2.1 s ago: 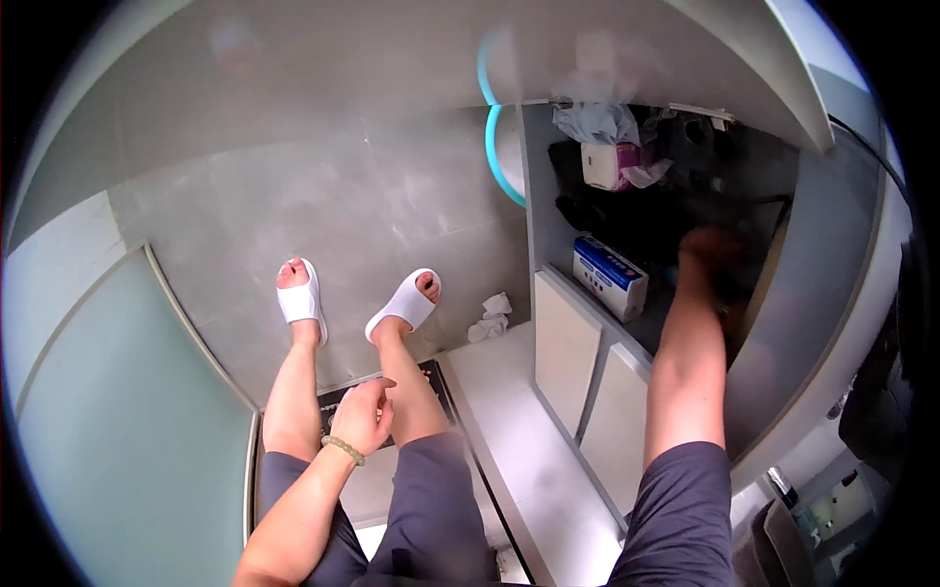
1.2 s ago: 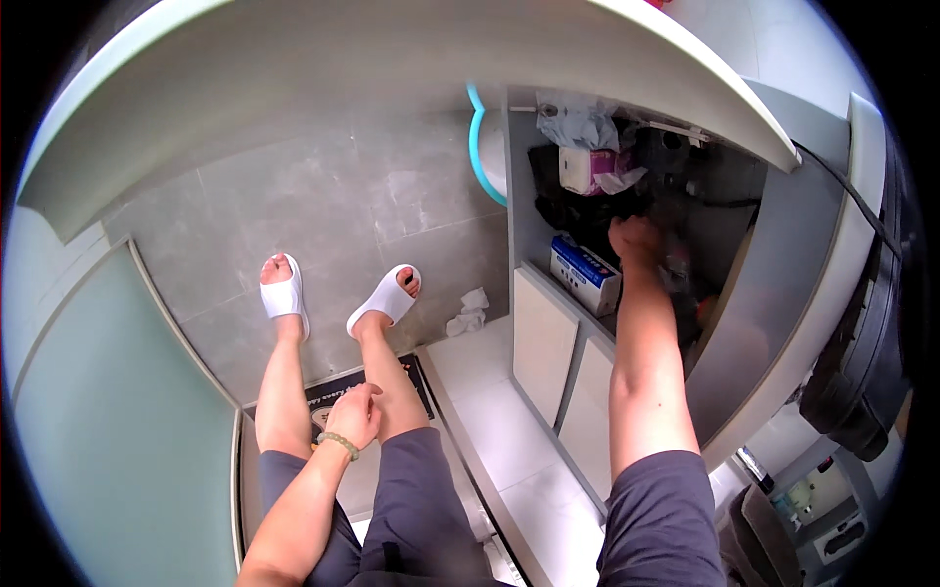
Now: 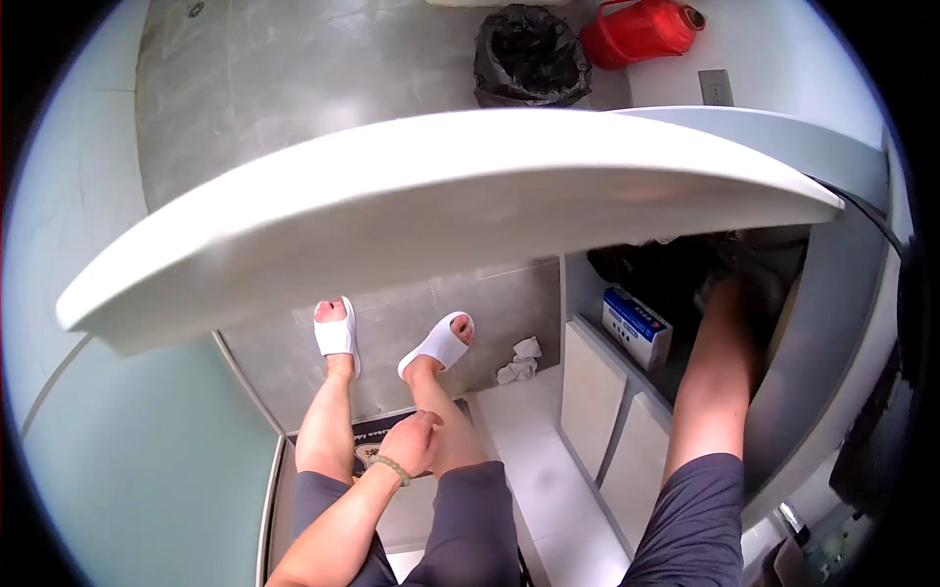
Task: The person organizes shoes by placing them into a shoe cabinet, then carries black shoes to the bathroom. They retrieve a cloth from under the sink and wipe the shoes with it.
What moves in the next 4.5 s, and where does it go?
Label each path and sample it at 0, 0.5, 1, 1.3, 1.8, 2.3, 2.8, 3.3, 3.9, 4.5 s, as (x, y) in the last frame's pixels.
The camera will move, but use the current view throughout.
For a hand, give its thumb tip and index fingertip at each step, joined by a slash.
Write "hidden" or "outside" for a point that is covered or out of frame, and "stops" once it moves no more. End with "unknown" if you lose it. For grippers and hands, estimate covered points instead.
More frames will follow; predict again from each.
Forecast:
clear plastic bag of white cloths: (742, 282) (713, 246) hidden hidden hidden hidden hidden hidden hidden hidden
left hand: (432, 434)/(438, 424) (408, 429)/(414, 412) unknown
right hand: (730, 251)/(741, 257) (710, 267)/(725, 266) unknown

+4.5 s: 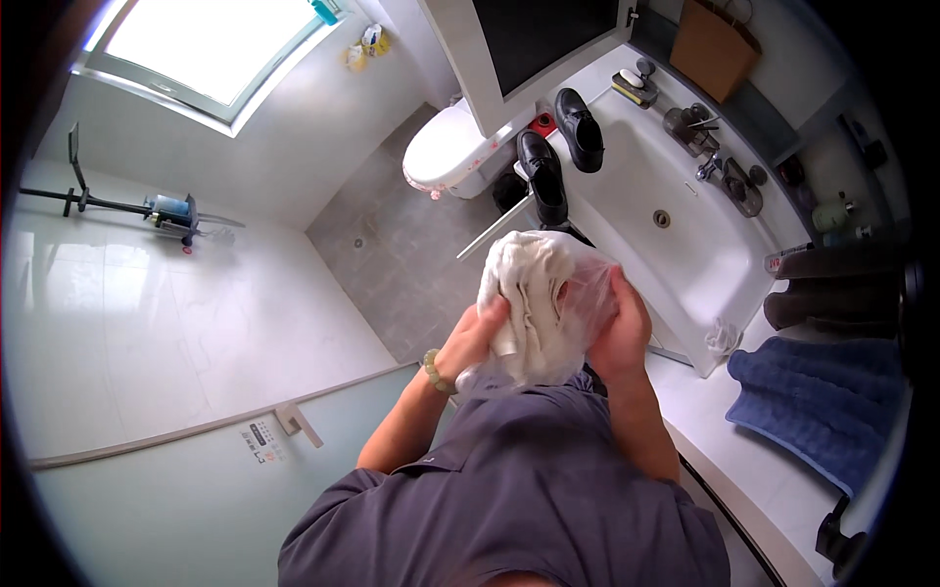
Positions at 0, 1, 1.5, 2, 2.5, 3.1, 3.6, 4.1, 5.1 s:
white cabinet door: (498, 233) (498, 233) (498, 233) (498, 233) (498, 233) (498, 233) (534, 248) (573, 250) hidden
clear plastic bag of white cloths: (555, 308) (559, 310) (551, 309) (575, 310) (581, 281) hidden hidden hidden hidden
white cloth: (511, 293) (508, 316) (475, 298) (424, 310) (488, 387) (471, 396) (442, 381) (470, 324) (616, 235)
left hand: (515, 314)/(520, 286) (475, 314)/(520, 275) (459, 319)/(453, 305) (411, 327)/(404, 319) (479, 395)/(474, 391) (462, 404)/(457, 401) (441, 388)/(431, 379) (440, 328)/(462, 318) (595, 239)/(589, 234)
right hand: (618, 273)/(586, 258) (563, 329)/(564, 281) (550, 305)/(557, 278) (592, 304)/(585, 297) (596, 273)/(590, 278) (477, 300)/(467, 273) (515, 315)/(520, 305) (601, 318)/(604, 299) (646, 217)/(642, 218)

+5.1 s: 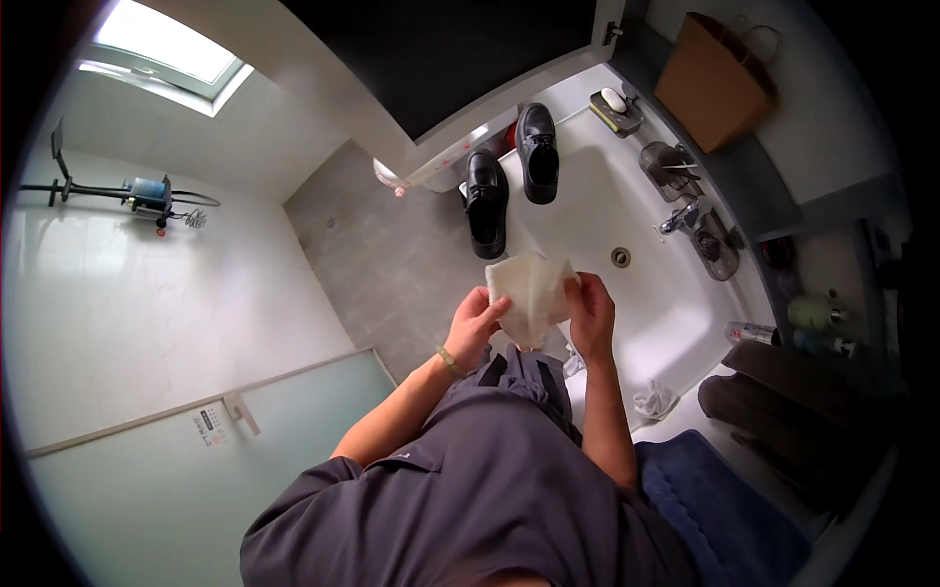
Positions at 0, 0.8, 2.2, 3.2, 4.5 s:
white cloth: (530, 296) (589, 266) (639, 269) (627, 269) (658, 299)
chrome faucet lever: (684, 217) (691, 213) (685, 197) (695, 203) (695, 203)
left hand: (504, 299)/(505, 288) (605, 248)/(601, 236) (649, 243)/(648, 248) (663, 251)/(649, 259) (678, 294)/(684, 293)
right hand: (568, 283)/(568, 280) (700, 228)/(696, 232) (694, 223)/(697, 219) (664, 317)/(680, 304) (699, 315)/(722, 315)

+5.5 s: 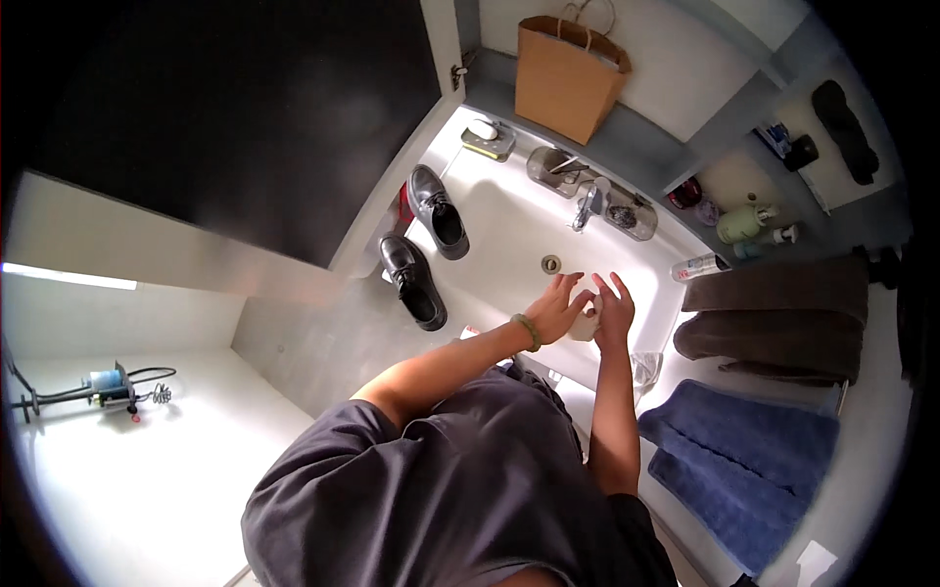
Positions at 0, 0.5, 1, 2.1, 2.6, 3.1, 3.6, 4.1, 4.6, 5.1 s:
white cloth: (583, 316) (581, 292) (582, 309) (561, 309) (576, 348) (572, 351) (579, 374) (577, 321) (421, 386) (322, 518)
black leather shoe: (438, 211) (438, 211) (438, 211) (438, 211) (438, 211) (438, 211) (430, 212) (477, 299) (356, 498) (328, 585)
left hand: (586, 297)/(582, 278) (571, 284)/(564, 275) (575, 312)/(573, 300) (557, 285)/(559, 302) (451, 281)/(452, 315) (453, 248)/(461, 277) (421, 246)/(443, 233) (462, 335)/(488, 326) (390, 478)/(414, 453) (382, 550)/(390, 525)
right hand: (603, 285)/(611, 272) (616, 277)/(598, 270) (587, 299)/(588, 283) (561, 310)/(554, 290) (627, 319)/(617, 320) (616, 316)/(608, 320) (619, 334)/(606, 346) (615, 286)/(596, 280) (417, 374)/(406, 357) (351, 534)/(337, 544)

